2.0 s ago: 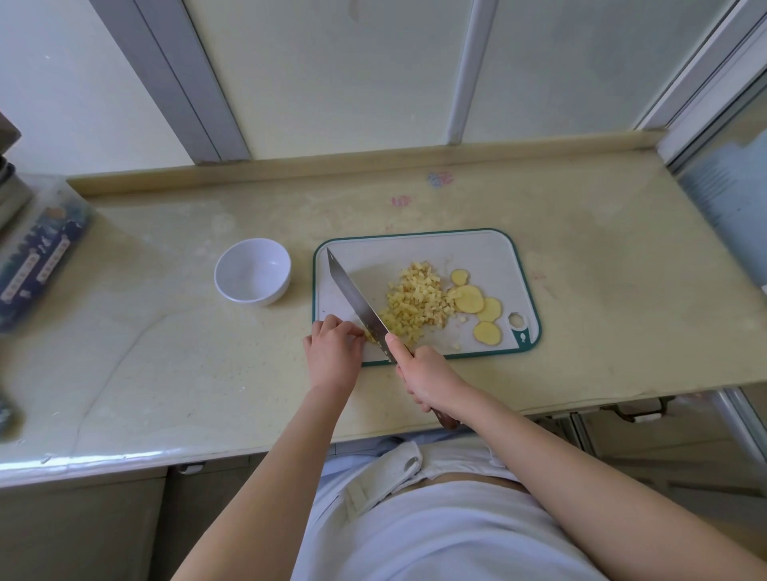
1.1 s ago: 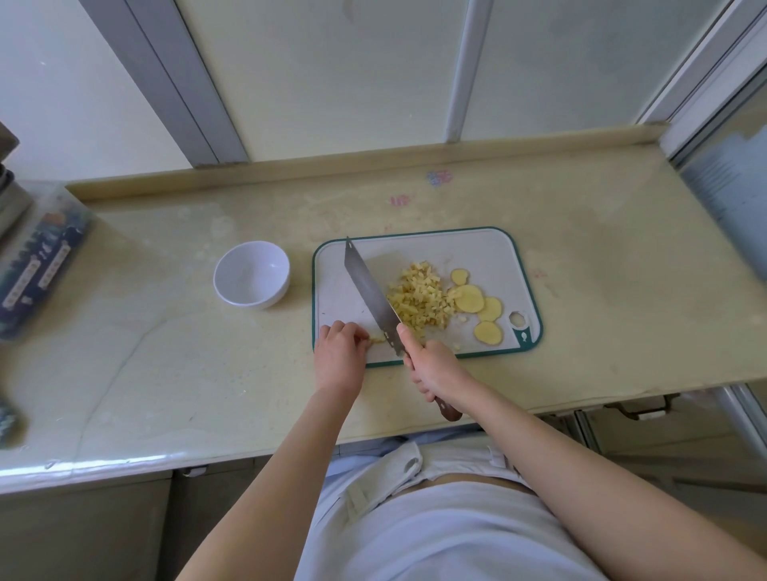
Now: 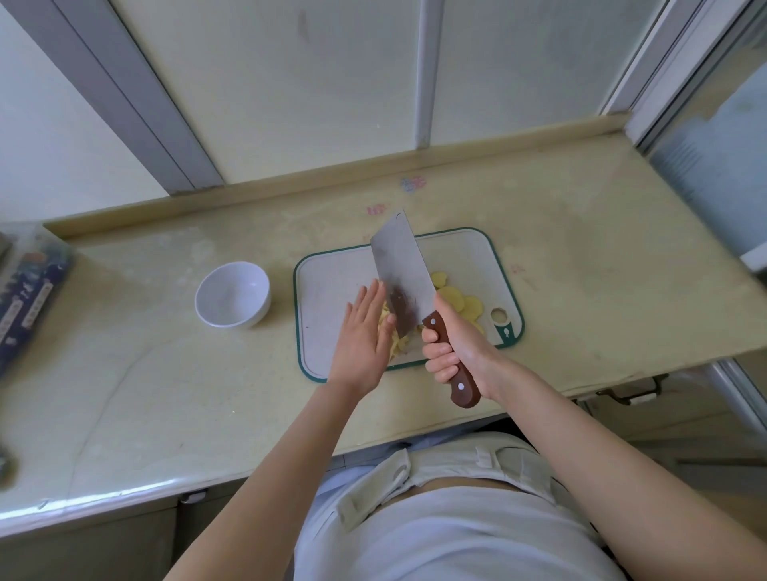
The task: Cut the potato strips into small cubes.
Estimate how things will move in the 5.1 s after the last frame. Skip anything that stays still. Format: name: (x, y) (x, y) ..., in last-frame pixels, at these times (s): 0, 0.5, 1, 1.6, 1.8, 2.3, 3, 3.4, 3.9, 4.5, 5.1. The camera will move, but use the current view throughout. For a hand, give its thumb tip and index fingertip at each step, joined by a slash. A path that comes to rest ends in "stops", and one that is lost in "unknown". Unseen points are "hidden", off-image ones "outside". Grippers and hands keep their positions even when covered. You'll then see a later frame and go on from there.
cleaver with wooden handle: (413, 294) (407, 286) (374, 319) (412, 337) (416, 334) (434, 316) (492, 269) (494, 271) (492, 272) (491, 275) (493, 281)
left hand: (390, 312)/(381, 281) (357, 298)/(358, 279) (423, 330)/(436, 304) (418, 325)/(425, 298) (410, 339)/(419, 315) (384, 291)/(401, 270) (440, 297)/(438, 278) (432, 306)/(417, 312) (455, 307)/(440, 275) (470, 301)/(460, 283) (475, 313)/(468, 296)
right hand: (432, 293)/(436, 337) (424, 298)/(450, 341) (413, 351)/(440, 350) (426, 364)/(471, 365) (429, 361)/(471, 363) (452, 347)/(495, 370) (494, 291)/(497, 327) (494, 294)/(496, 326) (495, 296)/(495, 331) (492, 298)/(493, 334) (488, 301)/(493, 339)

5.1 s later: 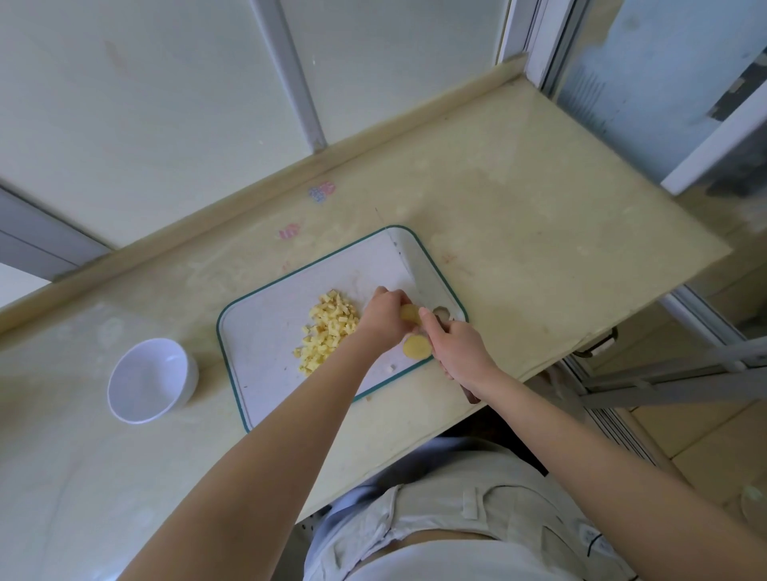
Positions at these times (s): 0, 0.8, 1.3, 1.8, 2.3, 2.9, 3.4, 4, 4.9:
cleaver with wooden handle: (419, 287) (425, 280) (385, 295) (298, 377) (316, 362) (346, 326) (336, 334) stops
bunch of round potato slices: (407, 315) (416, 344) (319, 312) (206, 346) (227, 355) (316, 357) (306, 369) (317, 371) (317, 373)
pile of diced potato: (328, 332) (328, 332) (328, 332) (328, 332) (331, 335) (363, 312) (357, 320) stops
left hand: (415, 320)/(405, 302) (424, 362)/(410, 332) (333, 309)/(311, 302) (222, 334)/(199, 341) (244, 342)/(223, 349) (330, 357)/(307, 350) (312, 381)/(280, 355) (306, 354)/(291, 336) (300, 354)/(290, 343)
right hand: (420, 309)/(434, 349) (434, 301)/(445, 340) (405, 314)/(428, 353) (319, 378)/(345, 420) (334, 371)/(362, 400) (362, 339)/(390, 369) (353, 350)/(379, 379) (353, 352)/(380, 381) (353, 356)/(379, 384)

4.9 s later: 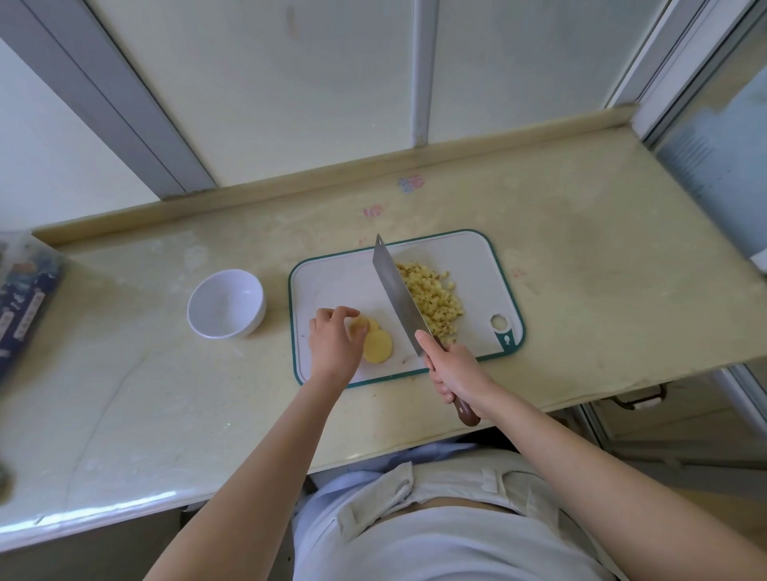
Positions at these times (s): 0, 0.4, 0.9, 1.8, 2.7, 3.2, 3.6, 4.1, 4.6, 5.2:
cleaver with wooden handle: (406, 311) (407, 312) (407, 312) (405, 312) (392, 322) (390, 322) (391, 324) (393, 325) (392, 323) (393, 331)
left hand: (363, 319)/(354, 308) (365, 324)/(352, 313) (382, 340)/(378, 325) (385, 338)/(361, 309) (382, 356)/(368, 314) (369, 345)/(361, 321) (381, 347)/(366, 317) (389, 350)/(366, 323) (373, 337)/(363, 327) (374, 336)/(365, 329)
right hand: (415, 333)/(435, 363) (416, 333)/(436, 364) (417, 333)/(437, 365) (415, 336)/(435, 365) (403, 346)/(428, 380) (401, 347)/(422, 382) (401, 346)/(423, 382) (405, 347)/(429, 378) (408, 341)/(435, 375) (411, 344)/(438, 382)

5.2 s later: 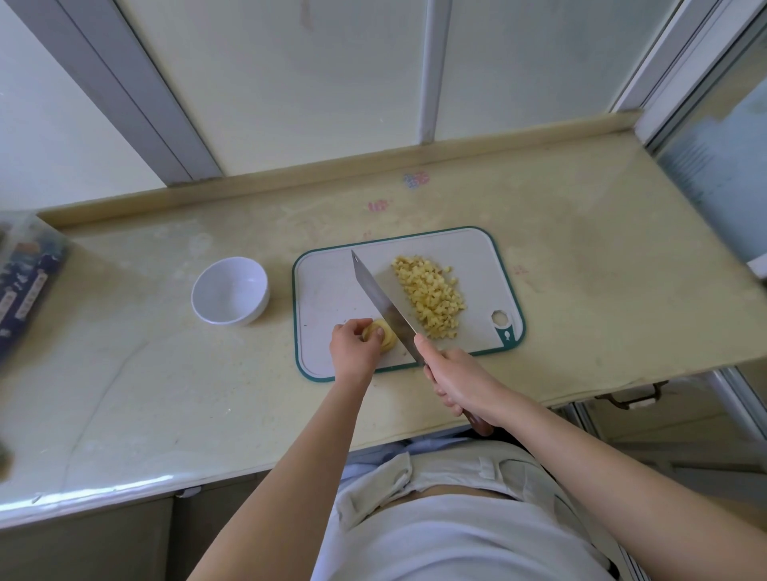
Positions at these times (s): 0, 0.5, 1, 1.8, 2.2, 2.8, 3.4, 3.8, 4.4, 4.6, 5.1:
cleaver with wooden handle: (397, 321) (396, 320) (389, 316) (392, 320) (395, 324) (380, 315) (378, 312) (390, 310) (390, 327) (386, 326) (375, 315)
right hand: (414, 334)/(440, 372) (412, 330)/(435, 373) (406, 336)/(427, 380) (409, 330)/(430, 369) (413, 336)/(436, 376) (399, 333)/(420, 378) (396, 330)/(419, 372) (406, 318)/(426, 356) (406, 336)/(430, 374) (403, 332)/(426, 375) (393, 328)/(417, 364)

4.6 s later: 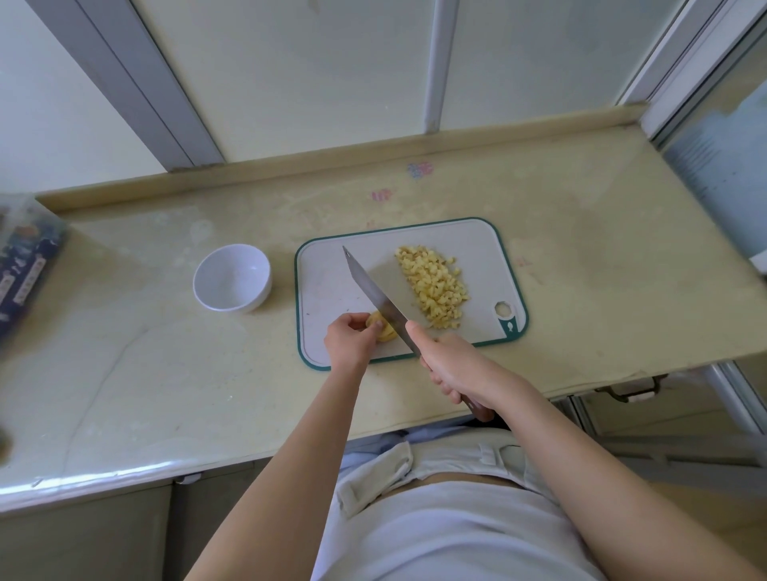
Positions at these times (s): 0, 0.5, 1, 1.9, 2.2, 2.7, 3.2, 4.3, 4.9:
cleaver with wooden handle: (391, 314) (379, 303) (378, 304) (394, 314) (401, 320) (392, 316) (378, 304) (388, 305) (388, 313)

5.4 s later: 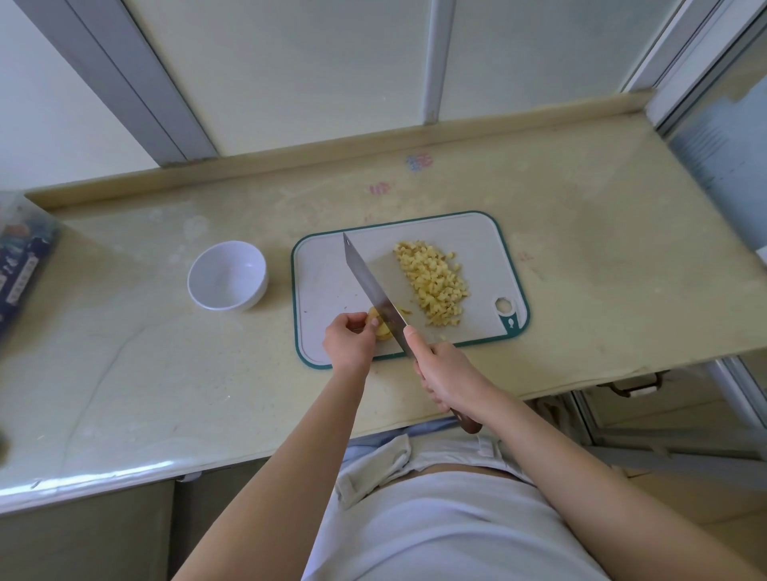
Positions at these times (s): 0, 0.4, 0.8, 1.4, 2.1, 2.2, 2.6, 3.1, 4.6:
right hand: (404, 326)/(427, 371) (400, 314)/(421, 357) (395, 317)/(413, 364) (399, 311)/(418, 350) (404, 323)/(424, 365) (403, 323)/(423, 365) stops

